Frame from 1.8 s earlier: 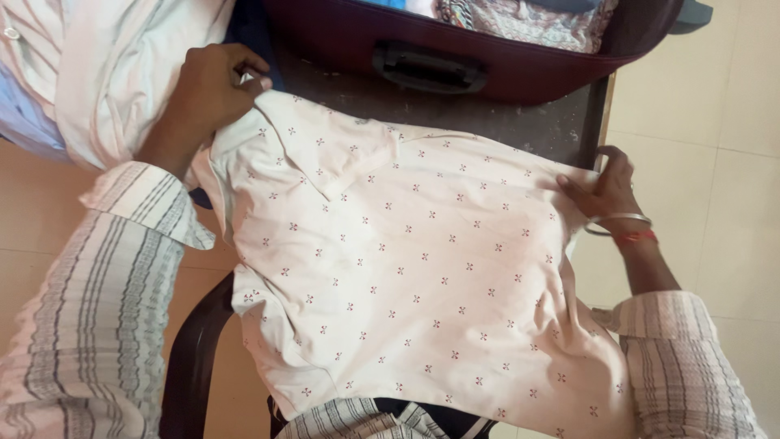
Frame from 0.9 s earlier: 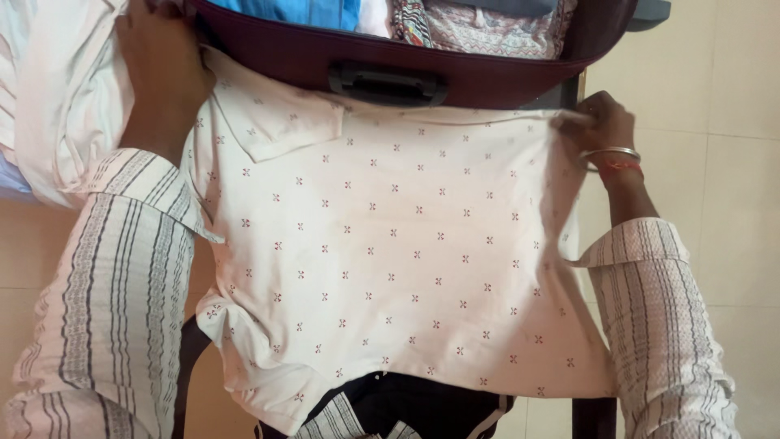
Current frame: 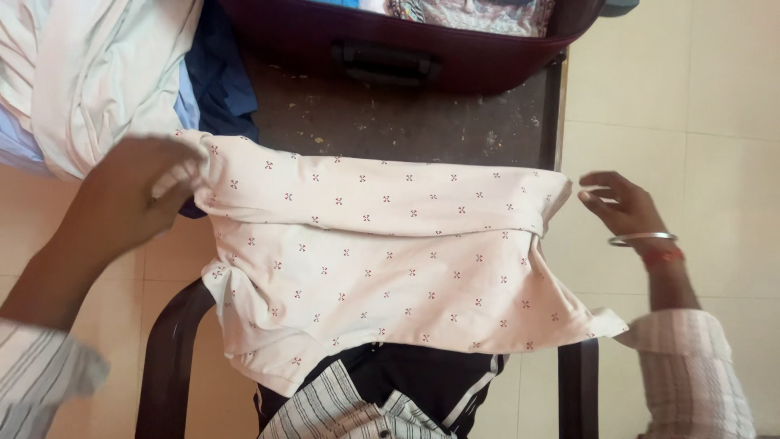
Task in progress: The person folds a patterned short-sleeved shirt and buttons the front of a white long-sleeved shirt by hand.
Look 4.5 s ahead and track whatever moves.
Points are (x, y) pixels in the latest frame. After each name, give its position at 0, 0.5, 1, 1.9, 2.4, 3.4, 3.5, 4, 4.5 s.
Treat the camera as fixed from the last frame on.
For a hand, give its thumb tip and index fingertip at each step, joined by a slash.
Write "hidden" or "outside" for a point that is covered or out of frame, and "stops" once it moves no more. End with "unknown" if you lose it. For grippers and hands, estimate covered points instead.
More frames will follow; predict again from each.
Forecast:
cream patterned polo shirt: (384, 250) (386, 249) (386, 245) (374, 167) (383, 171) (375, 185) (372, 185) (384, 184) (394, 196)
left hand: (197, 182)/(198, 165) (230, 137)/(222, 130) (206, 144)/(193, 125) (180, 15)/(165, 6) (394, 135)/(381, 88) (320, 191)/(315, 140) (328, 257)/(341, 203) (284, 308)/(290, 283) (312, 248)/(332, 215)
right hand: (583, 197)/(585, 180) (559, 186)/(560, 175) (576, 173)/(580, 170) (596, 79)/(598, 75) (413, 156)/(418, 107) (569, 204)/(558, 208) (553, 225)/(540, 224) (558, 257)/(569, 236) (410, 324)/(390, 291)

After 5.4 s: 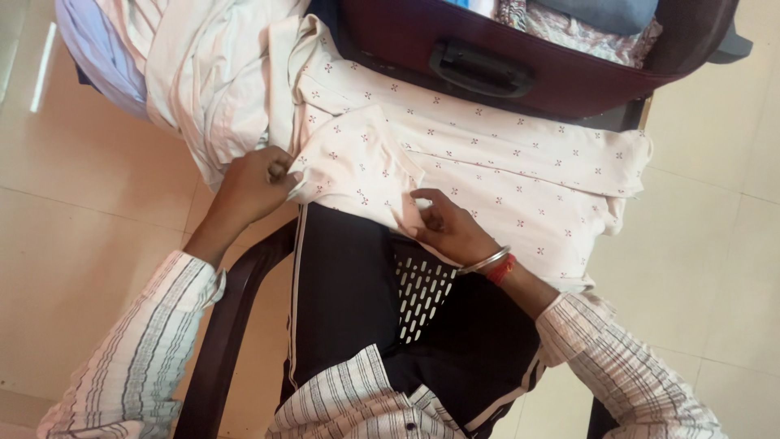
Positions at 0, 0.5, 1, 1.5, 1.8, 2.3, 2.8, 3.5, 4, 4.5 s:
cream patterned polo shirt: (451, 171) (446, 177) (429, 179) (428, 169) (438, 150) (438, 141) (442, 145) (445, 142) (442, 128) (437, 138)
left hand: (299, 176)/(290, 169) (273, 208)/(277, 181) (280, 221)/(292, 202) (246, 193)/(254, 179) (234, 139)/(238, 134) (250, 120)/(250, 106) (303, 120)/(303, 97) (330, 140)/(332, 77) (456, 154)/(462, 99) (432, 129)/(430, 92)
right hand: (408, 229)/(411, 195) (439, 286)/(426, 256) (584, 291)/(583, 264) (583, 289)/(574, 280) (667, 259)/(660, 259) (689, 186)/(686, 186) (640, 185)/(629, 190) (642, 156)/(660, 163) (568, 156)/(596, 117) (644, 166)/(673, 164)

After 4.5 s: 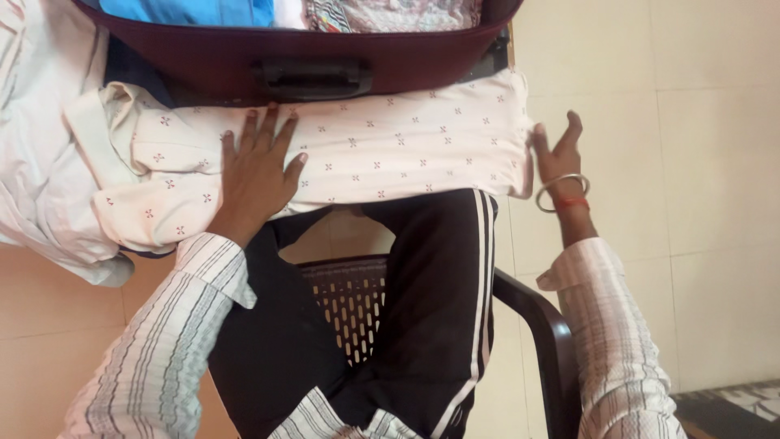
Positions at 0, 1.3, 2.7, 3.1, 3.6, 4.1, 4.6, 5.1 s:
cream patterned polo shirt: (317, 156) (274, 165) (272, 160) (281, 161) (305, 162) (269, 151) (254, 150) (255, 154)
left hand: (306, 151)/(292, 111) (304, 110)/(333, 103) (419, 174)/(415, 138) (443, 175)/(434, 137) (445, 162)/(454, 131) (295, 153)/(280, 126) (210, 153)/(106, 134) (182, 126)/(157, 128)
right hand: (536, 118)/(567, 103) (368, 169)/(363, 127) (434, 133)/(448, 125) (451, 137)/(450, 131) (474, 141)/(473, 131) (305, 149)/(304, 134) (336, 186)/(332, 141) (337, 185)/(329, 147)

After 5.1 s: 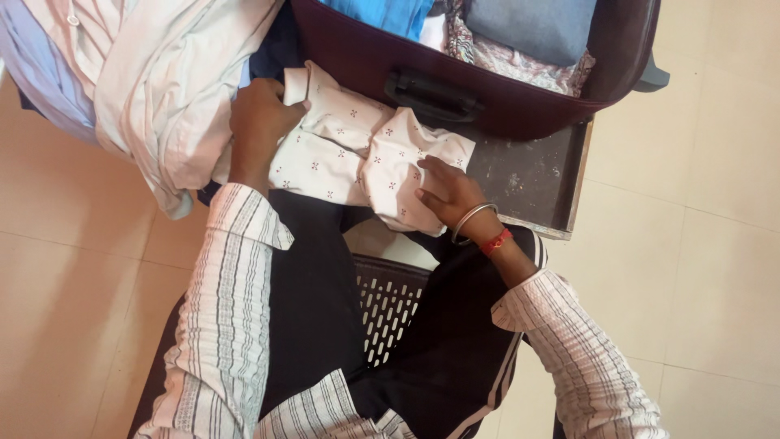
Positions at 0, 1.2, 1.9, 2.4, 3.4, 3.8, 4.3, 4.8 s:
cream patterned polo shirt: (360, 149) (412, 171) (439, 197) (436, 203) (446, 194) (441, 162) (432, 163) (438, 165)
left hand: (310, 109)/(287, 106) (405, 144)/(390, 105) (453, 266)/(434, 245) (435, 262)/(424, 236) (402, 212)/(400, 129) (414, 132)/(398, 120) (390, 186)/(375, 170) (426, 204)/(431, 193)
right hand: (420, 193)/(422, 161) (457, 187)/(466, 183) (464, 167)/(463, 144) (458, 195)/(475, 169) (476, 174)/(480, 156) (494, 136)/(506, 127) (463, 197)/(486, 179) (433, 202)/(446, 206)

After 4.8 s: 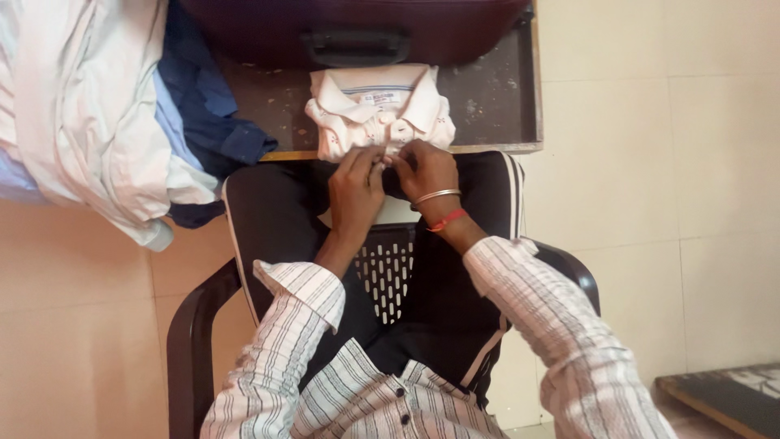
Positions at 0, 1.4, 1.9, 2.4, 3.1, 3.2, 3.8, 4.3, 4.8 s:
left hand: (379, 162)/(381, 149) (369, 166)/(379, 145) (377, 151)/(375, 144) (373, 154)/(371, 150) (373, 152)/(371, 151) (372, 152)/(370, 152) (390, 157)/(380, 146) (374, 158)/(372, 153) (364, 163)/(362, 161)
right hand: (388, 156)/(403, 157) (375, 164)/(399, 151) (380, 162)/(389, 156) (394, 162)/(389, 159) (391, 159)/(385, 155) (394, 158)/(385, 157) (395, 157)/(385, 156) (383, 164)/(384, 159) (384, 165)/(386, 163)

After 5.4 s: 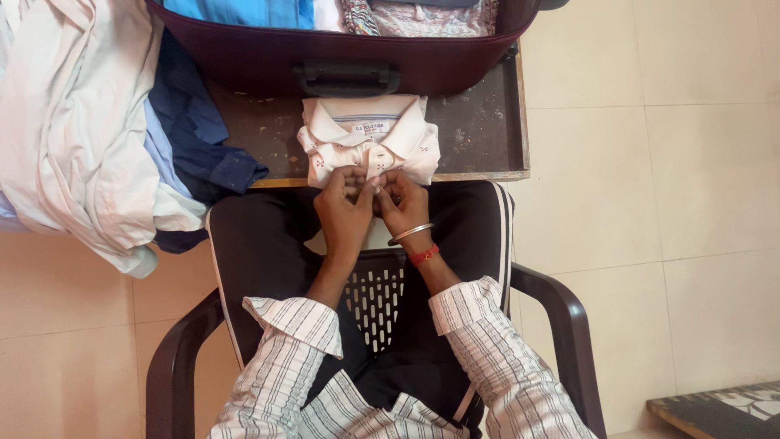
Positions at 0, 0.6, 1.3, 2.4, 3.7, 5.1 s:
left hand: (375, 178)/(362, 174) (372, 181)/(369, 173) (361, 155)/(372, 133) (368, 149)/(376, 136) (366, 149)/(371, 132) (375, 154)/(367, 131)
right hand: (376, 188)/(377, 182) (381, 185)/(380, 187) (371, 153)/(390, 141) (376, 157)/(389, 150) (391, 149)/(385, 141) (388, 152)/(374, 144)

